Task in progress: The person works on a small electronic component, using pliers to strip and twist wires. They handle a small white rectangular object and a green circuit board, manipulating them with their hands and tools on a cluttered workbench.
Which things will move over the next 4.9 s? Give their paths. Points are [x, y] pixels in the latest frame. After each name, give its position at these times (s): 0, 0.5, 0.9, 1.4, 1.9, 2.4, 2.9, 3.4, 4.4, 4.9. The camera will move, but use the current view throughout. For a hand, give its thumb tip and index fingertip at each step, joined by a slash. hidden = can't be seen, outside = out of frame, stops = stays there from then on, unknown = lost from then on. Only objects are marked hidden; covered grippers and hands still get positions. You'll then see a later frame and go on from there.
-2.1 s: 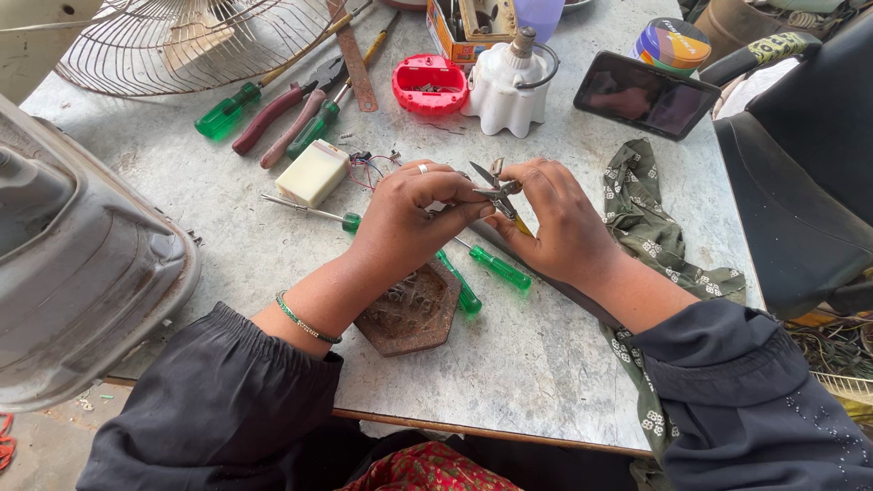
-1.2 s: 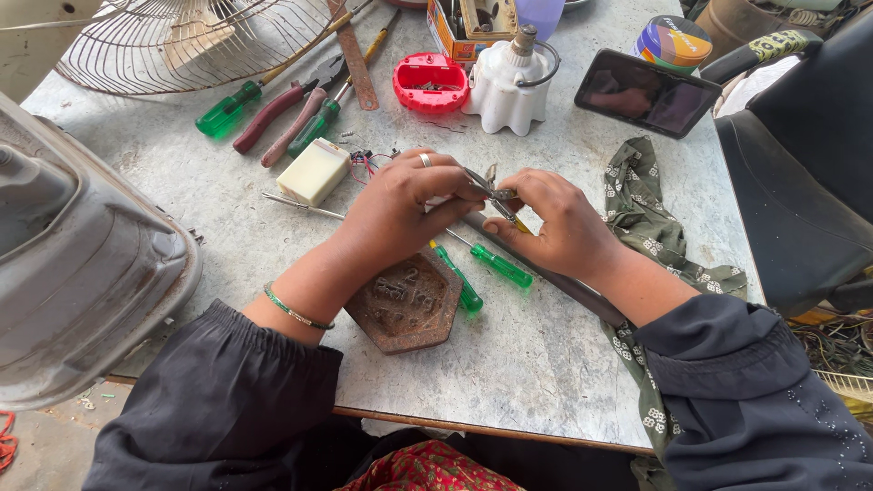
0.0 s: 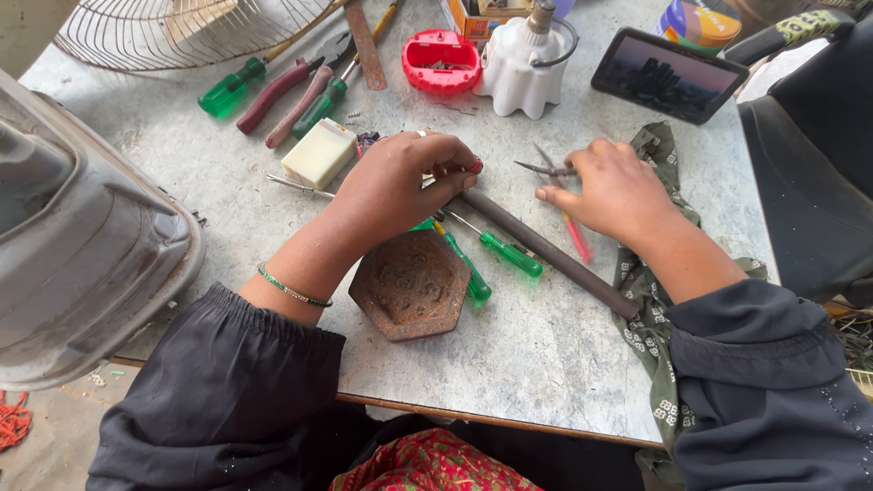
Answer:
wire cutter with yellow and red handles: [559, 177] [556, 195] [556, 195] [556, 195] [556, 195] [556, 195] [556, 195] [556, 195] [544, 196] [535, 161]
short red wire: [476, 166] [472, 161] [478, 179] [471, 177] [440, 123] [425, 104] [412, 88] [477, 124] [447, 136] [480, 173]
thin red wire: hidden hidden hidden hidden hidden hidden hidden [482, 196] [477, 240] [497, 247]
small metal USB socket: hidden hidden hidden hidden hidden hidden hidden [515, 184] [508, 175] [521, 232]
left hand: [470, 181]/[471, 170] [471, 174]/[466, 163] [493, 216]/[497, 192] [489, 210]/[498, 182] [461, 155]/[457, 144] [434, 63]/[419, 40] [425, 31]/[434, 7] [484, 138]/[492, 123] [483, 157]/[488, 152] [503, 215]/[510, 204]
right hand: [542, 198]/[575, 167] [529, 263]/[509, 241] [532, 211]/[536, 191] [537, 190]/[527, 175] [521, 195]/[507, 165] [524, 207]/[522, 173] [539, 216]/[553, 187] [525, 189]/[514, 172] [549, 222]/[568, 188] [533, 189]/[547, 146]

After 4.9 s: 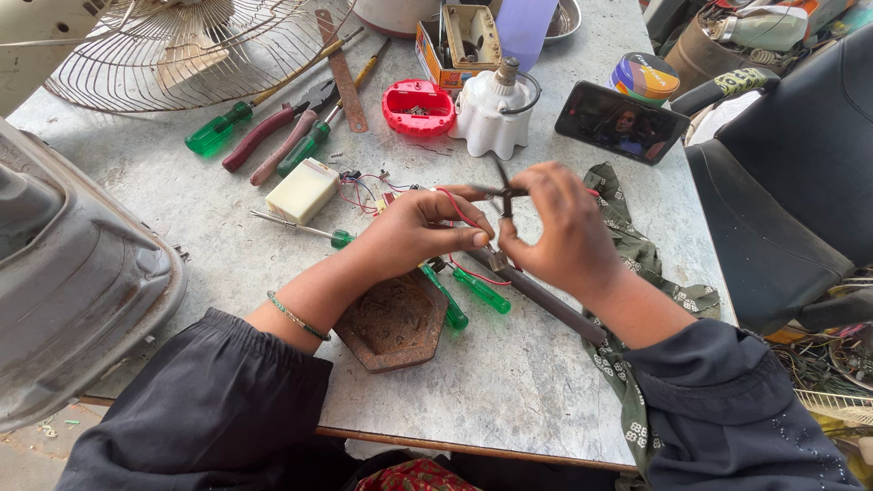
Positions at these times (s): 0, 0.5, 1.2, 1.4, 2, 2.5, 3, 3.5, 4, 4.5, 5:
wire cutter with yellow and red handles: [506, 195] [485, 178] [544, 187] [552, 183] [532, 202] [499, 196] [496, 195] [493, 203] [493, 205] [494, 209] [483, 208]
short red wire: [457, 206] [437, 180] [427, 179] [434, 193] [452, 182] [468, 171] hidden hidden hidden hidden hidden
thin red wire: [475, 274] [462, 266] [459, 267] [458, 268] [446, 268] [444, 269] [448, 269] [452, 269] stops
small metal USB socket: [496, 259] [492, 218] [492, 210] [501, 215] [491, 195] [472, 155] [501, 170] [501, 174] [498, 173] [482, 175] [487, 195]
left hand: [479, 244]/[486, 234] [470, 203]/[476, 197] [464, 198]/[462, 184] [474, 210]/[475, 198] [453, 197]/[458, 184] [458, 187]/[464, 178] [462, 192]/[466, 180] [471, 206]/[477, 195] [474, 212]/[476, 203] [473, 217]/[475, 210] [460, 207]/[465, 185]
right hand: [506, 220]/[517, 181] [483, 240]/[507, 153] [498, 236]/[506, 199] [507, 225]/[514, 198] [493, 234]/[507, 192] [477, 226]/[505, 181] [478, 228]/[506, 185] [476, 235]/[502, 190] [480, 230]/[504, 192] [484, 229]/[502, 197] [473, 243]/[491, 191]

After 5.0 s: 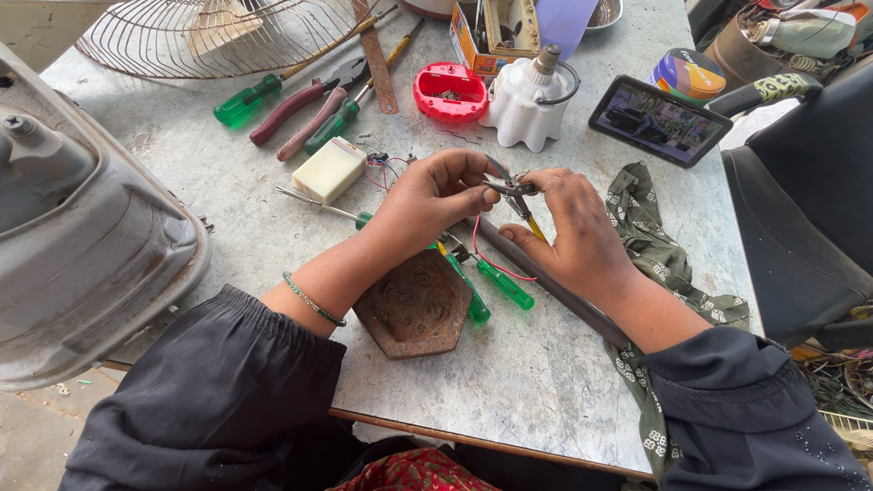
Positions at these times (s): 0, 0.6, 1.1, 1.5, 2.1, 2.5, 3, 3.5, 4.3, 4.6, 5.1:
wire cutter with yellow and red handles: [516, 198] [509, 202] [517, 204] [522, 209] [530, 196] [534, 216] [544, 220] stops
small metal USB socket: [520, 184] [514, 193] [503, 186] [495, 182] [483, 175] [489, 192] [510, 206] [517, 201] [516, 211] [518, 207] [509, 201]
left hand: [491, 195]/[497, 173] [495, 201]/[522, 175] [499, 199]/[528, 188] [499, 200]/[513, 175] [476, 176]/[487, 165] [486, 194]/[492, 191] [489, 202]/[502, 189] [499, 215]/[500, 182] [496, 212]/[497, 199] [500, 228]/[510, 193] [503, 222]/[506, 191]
right hand: [502, 234]/[524, 181] [502, 248]/[513, 188] [526, 249]/[499, 217] [528, 256]/[511, 233] [514, 232]/[529, 186] [516, 233]/[528, 179] [513, 226]/[511, 191] [535, 208]/[509, 187] [519, 222]/[507, 205] [524, 215]/[523, 188] [517, 231]/[517, 195]

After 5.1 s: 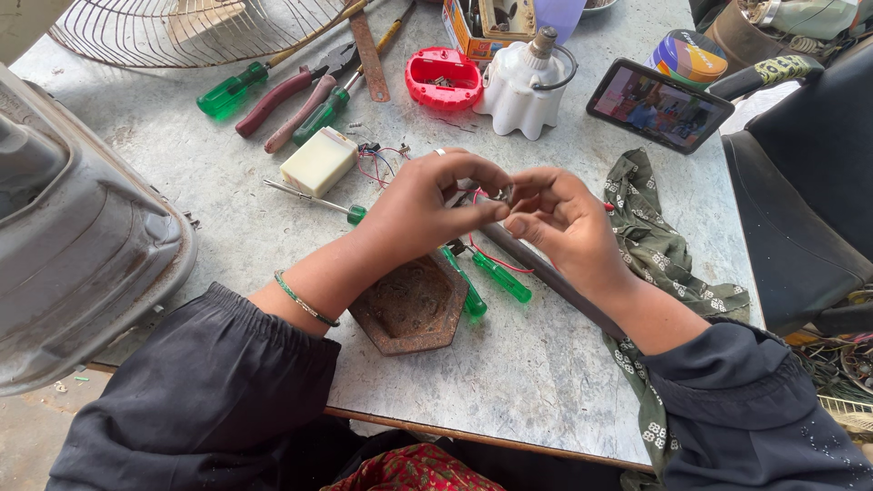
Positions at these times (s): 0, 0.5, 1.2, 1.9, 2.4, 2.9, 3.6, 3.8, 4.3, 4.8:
short red wire: [480, 195] [475, 202] [475, 198] [464, 193] [438, 143] [419, 105] [408, 102] [405, 101] [395, 99] [419, 129]
thin red wire: [482, 251] [482, 251] [482, 251] [482, 251] [482, 251] [482, 251] [490, 241] [518, 207] [520, 184] [498, 205]
small metal USB socket: [506, 194] [519, 216] [509, 206] hidden hidden hidden hidden hidden hidden hidden
small metal connector: [457, 247] [457, 247] [457, 247] [457, 247] [457, 247] [457, 247] [469, 214] [473, 204] [484, 178] [455, 207]
left hand: [500, 215]/[503, 183] [505, 216]/[506, 200] [503, 212]/[509, 194] [487, 209]/[484, 201] [438, 47]/[441, 53] [415, 84]/[432, 64] [503, 237]/[515, 228] [498, 209]/[508, 199] [414, 85]/[406, 76] [407, 134]/[410, 133]
right hand: [514, 224]/[514, 187] [505, 224]/[517, 198] [509, 221]/[518, 198] [506, 218]/[510, 173] [515, 210]/[518, 167] [515, 203]/[514, 178] [522, 249]/[531, 239] [531, 210]/[537, 208] [534, 188]/[544, 190] [506, 222]/[514, 219]

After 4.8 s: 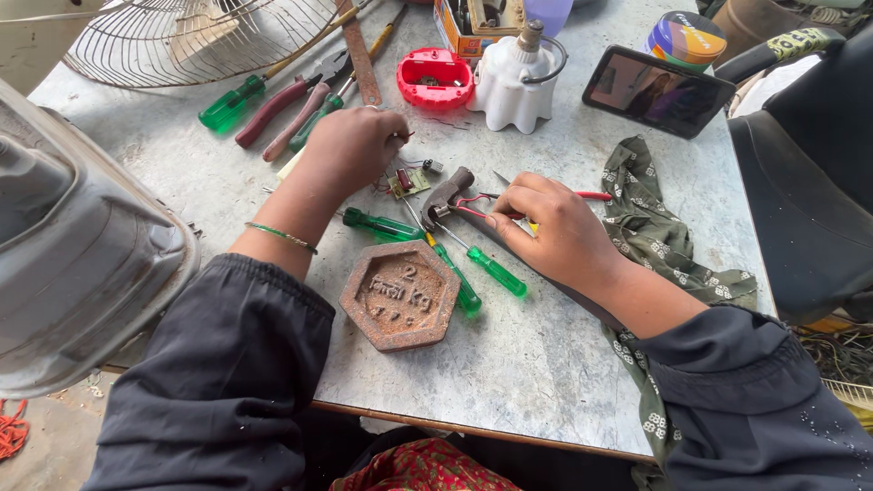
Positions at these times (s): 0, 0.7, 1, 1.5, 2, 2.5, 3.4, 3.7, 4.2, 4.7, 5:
wire cutter with yellow and red handles: [524, 205] [524, 205] [524, 205] [524, 205] [524, 205] [524, 205] [524, 207] [519, 174] [484, 174] [506, 162] [501, 169]
thin red wire: [476, 207] [480, 182] [504, 164] [498, 186] [497, 190] [488, 196] [459, 154] [451, 150] [467, 147] [457, 125] [467, 142]
small metal connector: [442, 210] [445, 171] [489, 146] [494, 146] hidden hidden hidden hidden hidden hidden hidden
left hand: [397, 140]/[400, 139] [456, 194]/[464, 149] [485, 182]/[492, 141] [485, 171]/[498, 169] [493, 195]/[496, 185] [481, 190]/[493, 208] [457, 165]/[468, 164] [479, 194]/[475, 161] [481, 175]/[485, 152] [449, 138]/[469, 120] [457, 151]/[475, 137]
right hand: [493, 223]/[502, 219] [498, 190]/[504, 190] [564, 155]/[550, 161] [509, 198]/[503, 206] [511, 197]/[505, 179] [509, 202]/[514, 189] [518, 228]/[532, 198] [515, 201]/[531, 165] [489, 236]/[509, 153] [508, 219]/[514, 148] [501, 224]/[506, 155]

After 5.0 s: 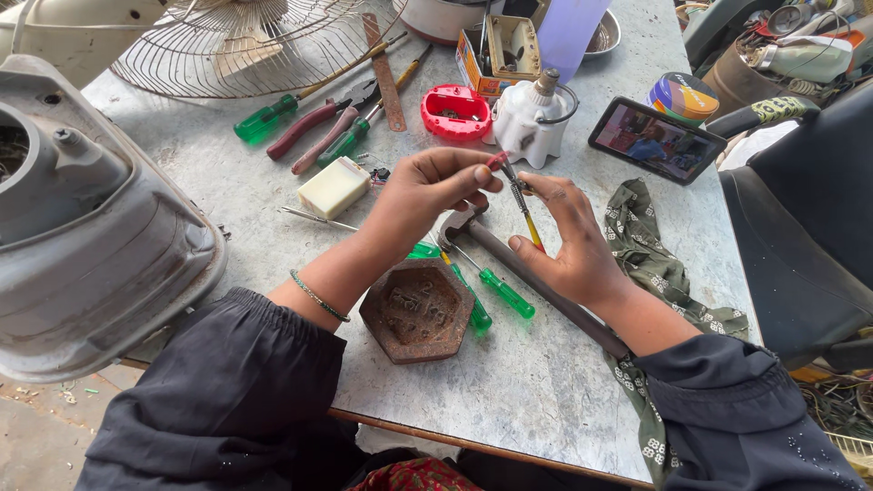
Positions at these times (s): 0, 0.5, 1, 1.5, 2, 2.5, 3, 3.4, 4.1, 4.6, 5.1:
wire cutter with yellow and red handles: [518, 191] [515, 192] [515, 191] [511, 196] [506, 197] [510, 198] [512, 190] [510, 190] [509, 196] [545, 166] [557, 223]
thin red wire: [496, 162] [497, 187] [497, 176] [489, 182] [482, 180] [481, 172] [497, 173] [496, 182] [491, 184] [439, 118] [427, 144]
small metal connector: hidden [522, 165] hidden hidden hidden hidden hidden hidden hidden hidden [551, 171]
left hand: [481, 171]/[495, 161] [494, 193]/[505, 186] [488, 188]/[500, 176] [487, 189]/[495, 172] [476, 188]/[505, 168] [485, 180]/[477, 173] [488, 185]/[485, 178] [496, 199]/[487, 196] [493, 201]/[487, 196] [429, 130]/[425, 120] [426, 156]/[420, 146]
right hand: [515, 241]/[524, 179] [516, 236]/[532, 172] [519, 248]/[511, 194] [526, 247]/[508, 204] [529, 257]/[503, 210] [516, 252]/[509, 195] [529, 242]/[504, 202] [523, 244]/[504, 203] [517, 244]/[502, 211] [555, 225]/[536, 177] [548, 253]/[575, 223]

